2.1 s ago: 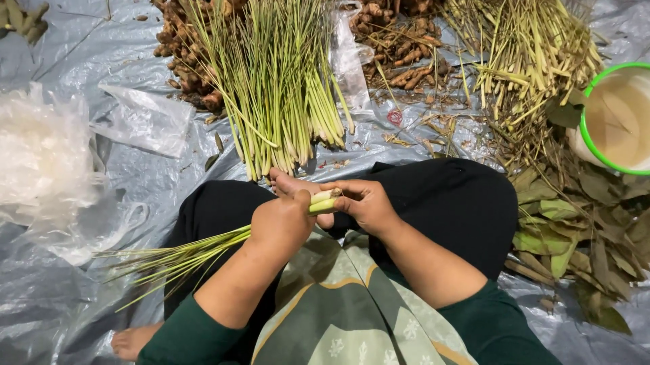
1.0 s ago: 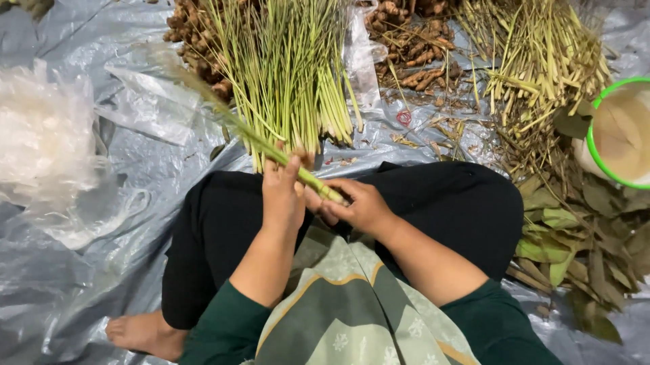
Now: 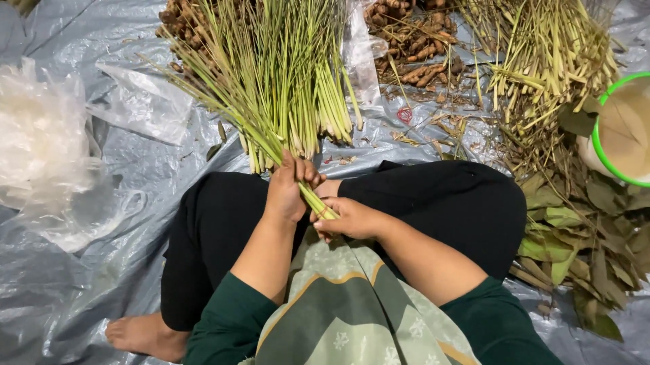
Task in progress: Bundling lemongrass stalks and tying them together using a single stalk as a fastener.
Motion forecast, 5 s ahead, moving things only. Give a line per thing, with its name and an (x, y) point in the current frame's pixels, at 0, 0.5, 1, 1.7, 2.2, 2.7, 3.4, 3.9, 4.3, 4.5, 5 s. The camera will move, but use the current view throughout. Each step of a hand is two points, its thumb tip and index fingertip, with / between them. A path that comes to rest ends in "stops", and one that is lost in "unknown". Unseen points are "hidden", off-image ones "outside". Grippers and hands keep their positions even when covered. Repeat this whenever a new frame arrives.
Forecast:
lemongrass bundle: (262, 139) (273, 139) (264, 134) (244, 124) outside outside hidden hidden hidden hidden hidden
left hand: (277, 150)/(295, 179) (293, 151)/(312, 163) (284, 143)/(280, 167) (258, 120)/(266, 144) (278, 98)/(292, 88) (275, 97)/(285, 89) (267, 128)/(281, 128) (222, 253)/(240, 260) (236, 196)/(243, 200) (264, 164)/(266, 160) (259, 127)/(255, 129)
right hand: (318, 226)/(316, 221) (320, 209)/(317, 213) (316, 208)/(311, 220) (325, 197)/(315, 183) outside outside (329, 210)/(338, 201) (315, 198)/(342, 182) (309, 221)/(330, 207) (321, 212)/(329, 208) (307, 212)/(309, 211)

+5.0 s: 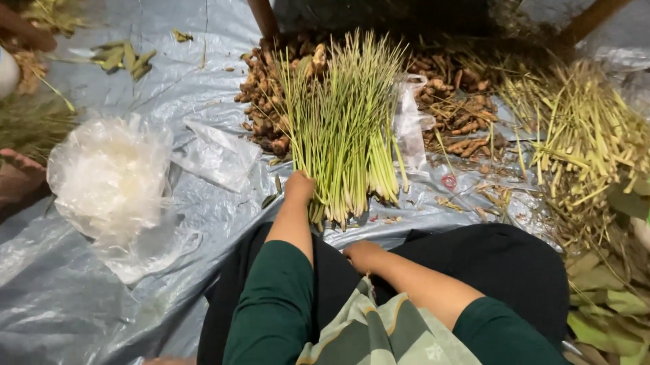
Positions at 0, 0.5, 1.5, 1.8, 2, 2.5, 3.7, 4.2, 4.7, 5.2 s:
lemongrass bundle: (303, 132) (303, 132) (294, 131) (299, 138) (304, 137) (301, 136) (290, 215) (296, 269) (313, 300) (278, 345)
left hand: (310, 178)/(306, 179) (301, 197)/(296, 196) (298, 174)/(299, 176) (311, 182)/(302, 185) (310, 181)/(310, 188) (312, 176)/(307, 186) (336, 205)/(360, 228) (347, 226)/(368, 252) (400, 281)/(378, 257) (338, 293)/(322, 286)
right hand: (347, 259)/(348, 258) (318, 219)/(326, 213) (312, 221)/(324, 223) (319, 214)/(320, 219) (310, 212)/(309, 219) (320, 213)/(329, 216) (418, 206)/(388, 181) (384, 232)/(369, 213) (376, 227)/(378, 239) (332, 264)/(330, 259)

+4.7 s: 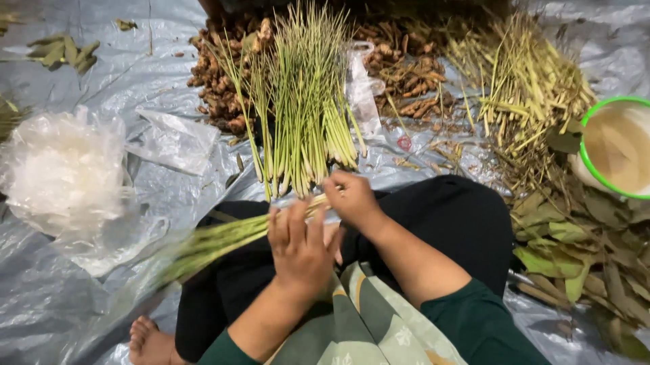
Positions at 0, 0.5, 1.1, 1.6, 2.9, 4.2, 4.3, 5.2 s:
lemongrass bundle: (249, 229) (237, 293) (225, 300) (226, 300) (304, 145) (281, 174) (276, 201) (308, 207)
left hand: (345, 222)/(324, 203) (301, 254)/(286, 249) (280, 257)/(266, 261) (282, 259)/(269, 264) (331, 159)/(337, 139) (325, 185)/(323, 179) (345, 212)/(339, 197) (327, 218)/(308, 225)
right hand: (325, 181)/(329, 193) (288, 221)/(287, 219) (259, 183)/(259, 182) (247, 163)/(241, 165) (355, 152)/(367, 143) (392, 211)/(365, 137) (349, 218)/(307, 161) (341, 195)/(292, 190)

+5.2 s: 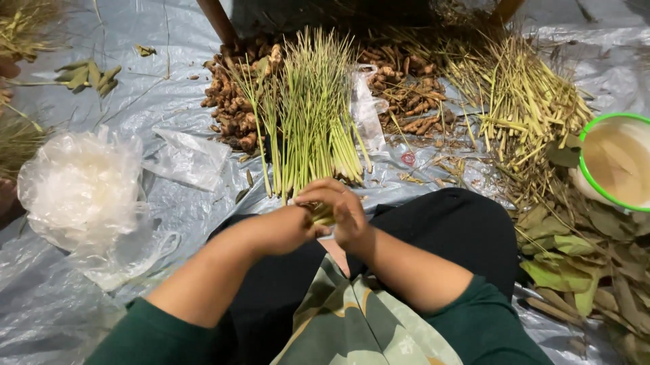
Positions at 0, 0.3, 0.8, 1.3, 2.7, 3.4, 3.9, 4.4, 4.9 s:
lemongrass bundle: (310, 218) (286, 272) (295, 285) (286, 264) (292, 255) (299, 267) (285, 258) (279, 254) (276, 251)
red rubber band: hidden hidden (404, 143) (395, 151) (331, 203) (331, 200) (331, 198) (321, 203) (330, 198)
left hand: (328, 229)/(310, 236) (320, 264)/(315, 271) (329, 257)/(324, 265) (303, 231)/(306, 236) (329, 216)/(320, 220) (346, 249)/(339, 250) (329, 223)/(315, 216) (318, 212)/(314, 211) (304, 210)/(303, 208)
right hand: (341, 205)/(295, 201) (321, 255)/(315, 243) (330, 239)/(335, 241) (398, 158)/(401, 159) (344, 201)/(346, 205) (340, 248)/(327, 199) (336, 219)/(344, 191) (332, 220)/(332, 214) (336, 226)/(331, 231)

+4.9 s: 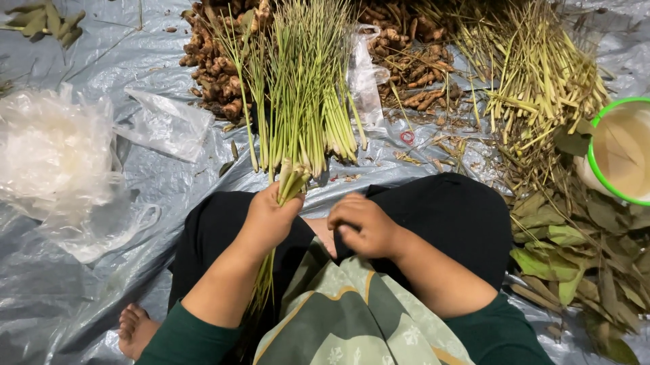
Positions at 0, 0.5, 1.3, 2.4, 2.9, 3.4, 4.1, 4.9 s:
lemongrass bundle: (271, 245) (286, 252) (247, 252) (259, 122) (268, 149) (265, 142) (292, 88) outside
red rubber band: (335, 201) (344, 195) hidden hidden (327, 220) (325, 217) hidden hidden
left hand: (302, 202)/(301, 199) (320, 209)/(320, 208) (320, 234)/(313, 219) (296, 187)/(252, 173) (285, 152)/(289, 185) (285, 144)/(290, 165) (274, 130)/(290, 130) (299, 163)/(304, 163)
right hand: (338, 226)/(332, 228) (381, 183)/(353, 183) (345, 232)/(327, 200) (321, 211)/(324, 189) (332, 193)/(317, 204) (316, 222)/(315, 222) (341, 173)/(339, 147) outside

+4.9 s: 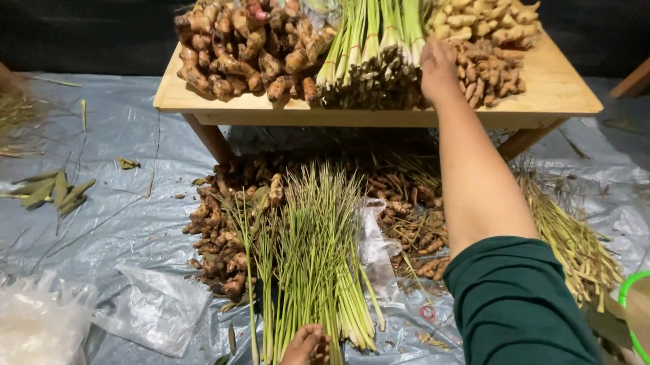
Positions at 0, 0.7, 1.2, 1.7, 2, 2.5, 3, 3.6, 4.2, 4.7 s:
lemongrass bundle: hidden hidden hidden (292, 265) (292, 265) (303, 265) (290, 269) (234, 269) (235, 264) (230, 260)
left hand: (317, 332)/(322, 329) (313, 331)/(319, 328) (277, 306)/(294, 331) (297, 331)/(292, 325) (306, 333)/(296, 330) (315, 315)/(297, 310) (293, 319)/(286, 312) (263, 305)/(261, 308) (263, 302)/(258, 302) (260, 296)/(262, 299)
right hand: (431, 58)/(430, 35) (426, 88)/(436, 63) (368, 312)/(361, 293) (351, 335)/(350, 324) (335, 346)/(342, 318) (337, 338)/(342, 318) outside/(312, 355) (302, 347)/(311, 341) (297, 339)/(305, 338) (281, 327)/(280, 341)

